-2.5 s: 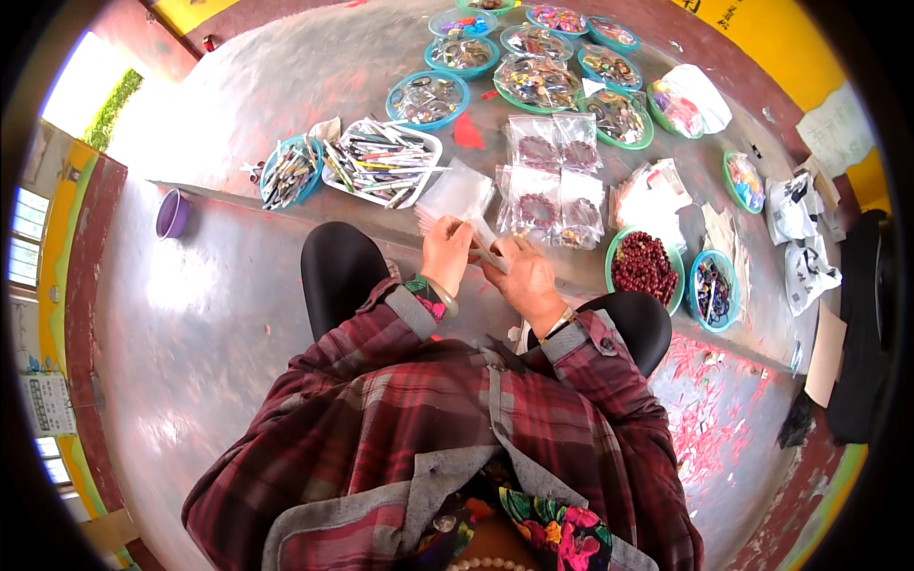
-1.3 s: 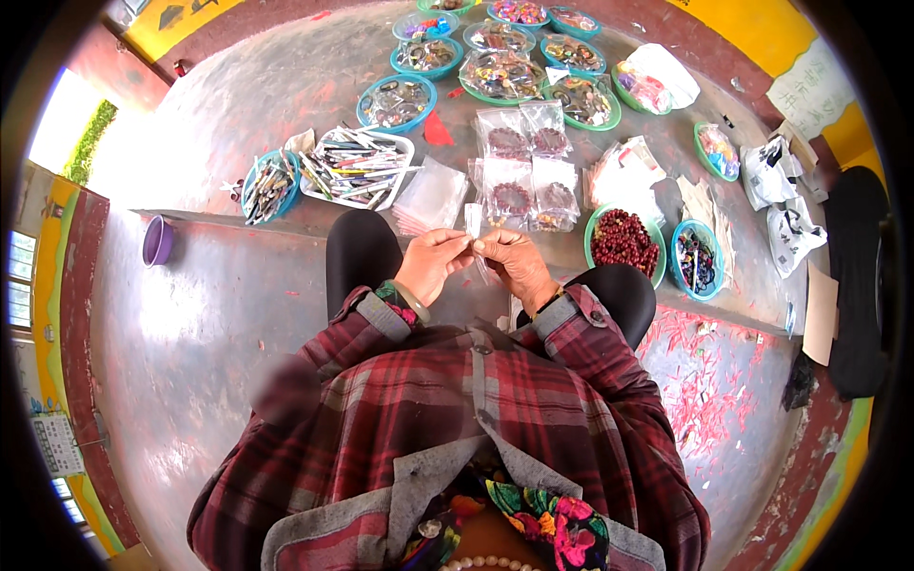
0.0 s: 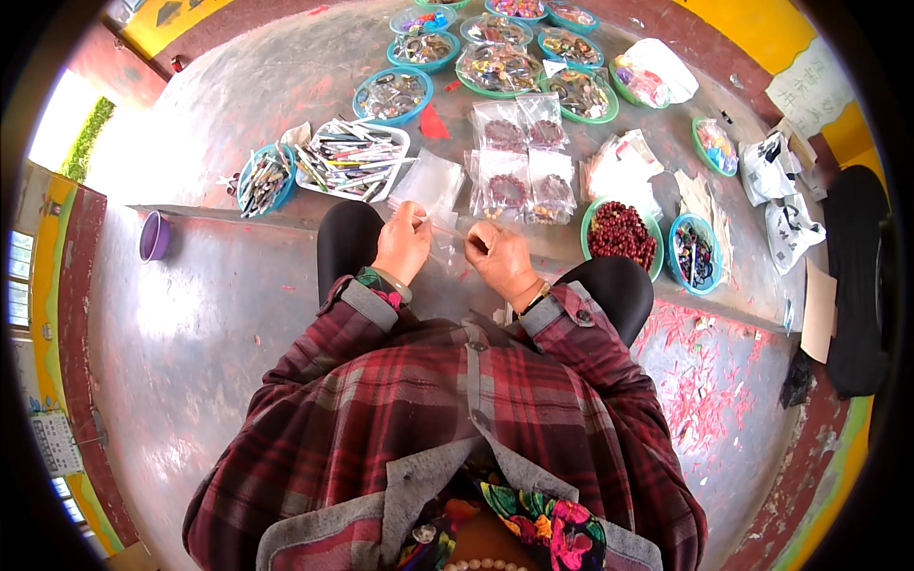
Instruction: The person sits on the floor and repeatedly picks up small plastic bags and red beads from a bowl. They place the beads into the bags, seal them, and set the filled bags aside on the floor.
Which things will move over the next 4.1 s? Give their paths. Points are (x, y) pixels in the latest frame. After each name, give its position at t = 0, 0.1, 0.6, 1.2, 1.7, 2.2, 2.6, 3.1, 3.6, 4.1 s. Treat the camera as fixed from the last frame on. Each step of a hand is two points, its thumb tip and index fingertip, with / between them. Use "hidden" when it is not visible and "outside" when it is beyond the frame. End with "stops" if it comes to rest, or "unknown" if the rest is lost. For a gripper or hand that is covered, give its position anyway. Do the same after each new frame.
clear plastic zip bag: (446, 243) (449, 243) (458, 238) (455, 254) (454, 254) (464, 256) (456, 260) (461, 267) (465, 256) (471, 263)
dark red bead bracelet: hidden hidden hidden hidden hidden hidden (629, 259) (644, 213) (464, 244) (473, 257)
left hand: (430, 223)/(424, 216) (434, 226)/(428, 216) (428, 244)/(433, 230) (433, 245)/(433, 242) (437, 246)/(427, 248) (441, 244)/(430, 248) (436, 250)/(427, 252) (437, 252)/(428, 256) (437, 248)/(429, 253) (452, 256)/(444, 258)
right hand: (469, 244)/(477, 239) (468, 245)/(475, 236) (484, 246)/(482, 241) (483, 247)/(484, 249) (477, 247)/(483, 239) (657, 258)/(654, 261) (634, 263)/(637, 267) (653, 210)/(657, 208) (484, 237)/(480, 224) (480, 259)/(474, 245)

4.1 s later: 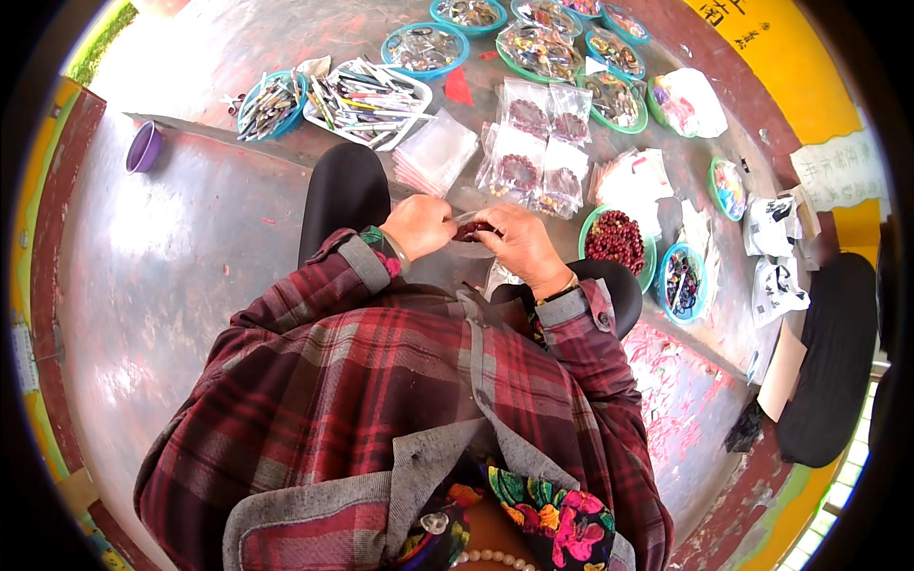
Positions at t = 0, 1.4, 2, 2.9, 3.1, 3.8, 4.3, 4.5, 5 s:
clear plastic zip bag: (470, 236) (494, 191) (500, 202) (487, 207) (482, 209) (480, 231) (481, 229) (484, 233) (487, 215)
dark red bead bracelet: (474, 230) (499, 220) (480, 240) (454, 214) (450, 213) hidden hidden hidden (457, 225)
left hand: (451, 224)/(441, 224) (473, 213)/(483, 215) (463, 244)/(473, 241) (453, 188)/(470, 194) (453, 191)/(466, 196) (473, 230)/(471, 229) (477, 237)/(478, 230) (474, 227)/(479, 229) (464, 207)/(476, 204)
right hand: (481, 234)/(478, 218) (528, 188)/(507, 192) (544, 187)/(539, 178) (536, 193)/(522, 196) (539, 193)/(530, 188) (485, 228)/(492, 219) (487, 224)/(493, 219) (499, 211)/(503, 203) (509, 209)/(505, 201)

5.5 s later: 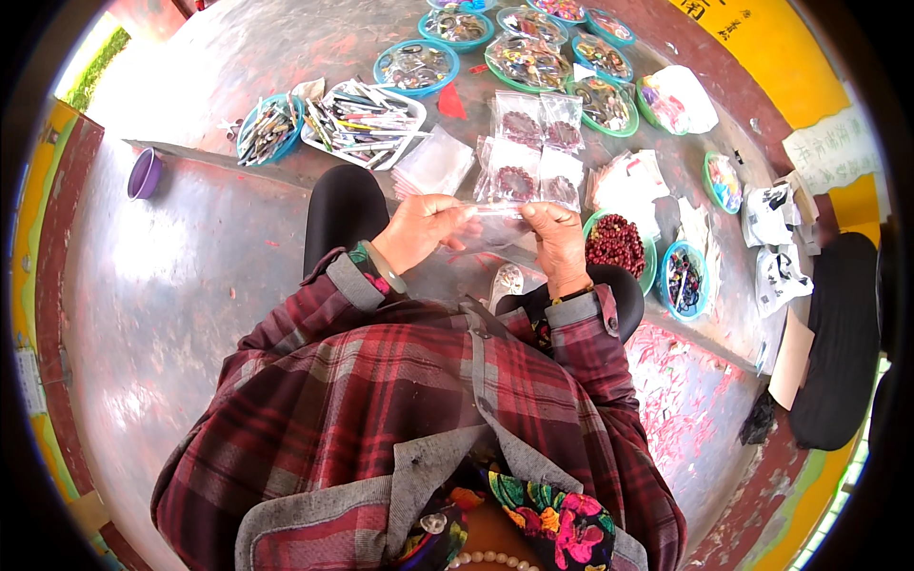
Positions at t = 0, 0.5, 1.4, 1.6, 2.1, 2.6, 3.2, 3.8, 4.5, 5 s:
clear plastic zip bag: (493, 227) (480, 203) (497, 187) (508, 157) (515, 180) (518, 174) stops
dark red bead bracelet: (460, 236) (476, 243) (497, 190) (516, 145) (518, 187) (521, 181) stops
left hand: (465, 210)/(476, 213) (423, 152)/(447, 160) (445, 226)/(456, 240) (454, 232)/(461, 246) (454, 241)/(460, 253) (452, 245)/(457, 256) (424, 219)/(424, 227) (428, 198)/(422, 189) (436, 175)/(432, 178) (431, 157)/(426, 159)
right hand: (526, 212)/(519, 208) (497, 248)/(485, 225) (519, 182)/(511, 182) (536, 147)/(532, 146) (534, 181)/(531, 183) (539, 174)/(543, 172) (486, 252)/(492, 247) (481, 255)/(486, 246) stops

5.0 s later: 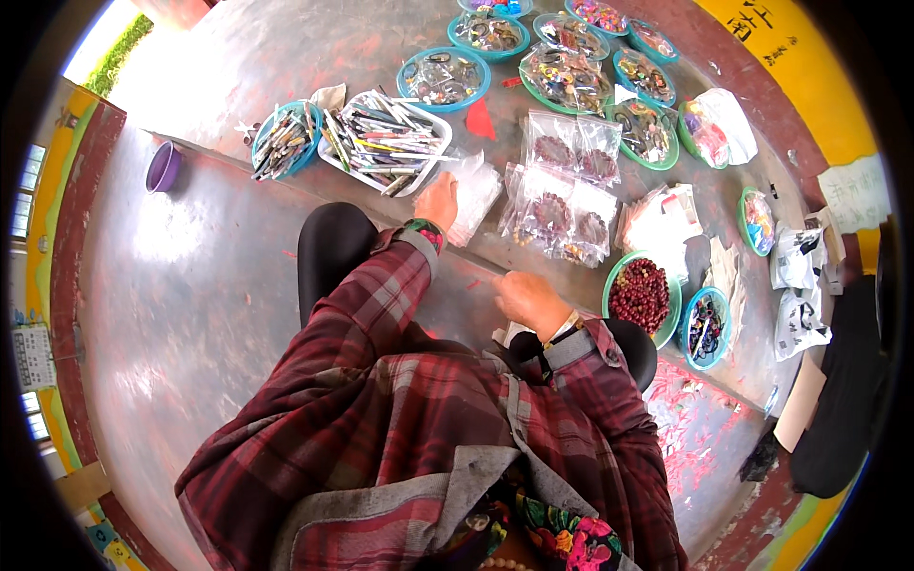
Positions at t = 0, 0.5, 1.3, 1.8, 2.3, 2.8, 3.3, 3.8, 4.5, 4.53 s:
clear plastic zip bag: (466, 193) (482, 211) (492, 231) (492, 235) (496, 239) (491, 245) (473, 255) (487, 268) (472, 282) (470, 283)
left hand: (455, 184)/(450, 185) (463, 185)/(465, 189) (484, 236)/(490, 239) (483, 244)/(489, 247) (488, 247)/(493, 249) (475, 245)/(476, 244) (464, 242)/(465, 218) (463, 249)/(459, 249) (452, 259)/(455, 256) (451, 258)/(451, 257)
right hand: (497, 301)/(503, 292) (492, 249)/(508, 232) (497, 243)/(494, 244) (494, 253)/(492, 253) (499, 254)/(497, 255) (506, 254)/(502, 259) (491, 270)/(490, 275) (506, 264)/(507, 258) (529, 270)/(533, 255) (555, 262)/(558, 247)

